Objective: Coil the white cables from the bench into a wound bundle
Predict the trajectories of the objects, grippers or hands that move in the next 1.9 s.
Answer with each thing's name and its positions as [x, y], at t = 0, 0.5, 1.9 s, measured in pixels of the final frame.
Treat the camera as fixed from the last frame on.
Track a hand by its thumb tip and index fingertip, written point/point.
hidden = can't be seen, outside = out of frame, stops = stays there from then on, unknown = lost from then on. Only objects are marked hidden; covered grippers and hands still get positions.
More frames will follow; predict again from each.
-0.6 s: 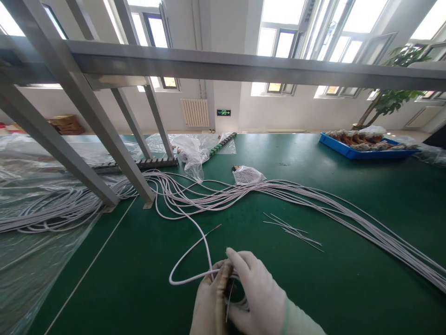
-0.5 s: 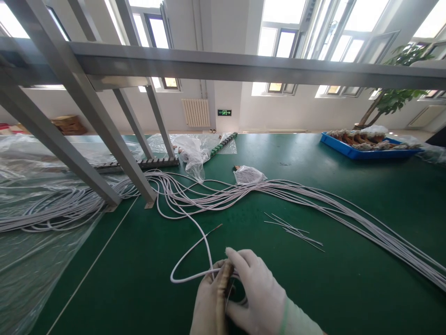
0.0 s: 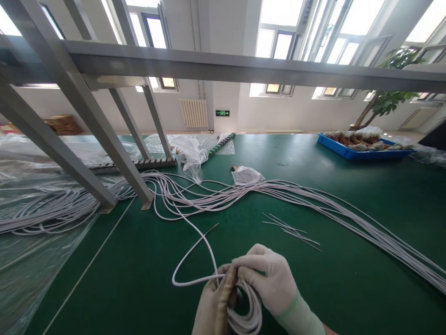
thin white twist tie: [234, 279] [240, 266] [245, 273]
left hand: [234, 263]/[238, 273] [237, 279]/[237, 277] [244, 276]/[245, 284]
right hand: [241, 266]/[231, 264] [249, 258]/[240, 259] [244, 278]/[255, 291]

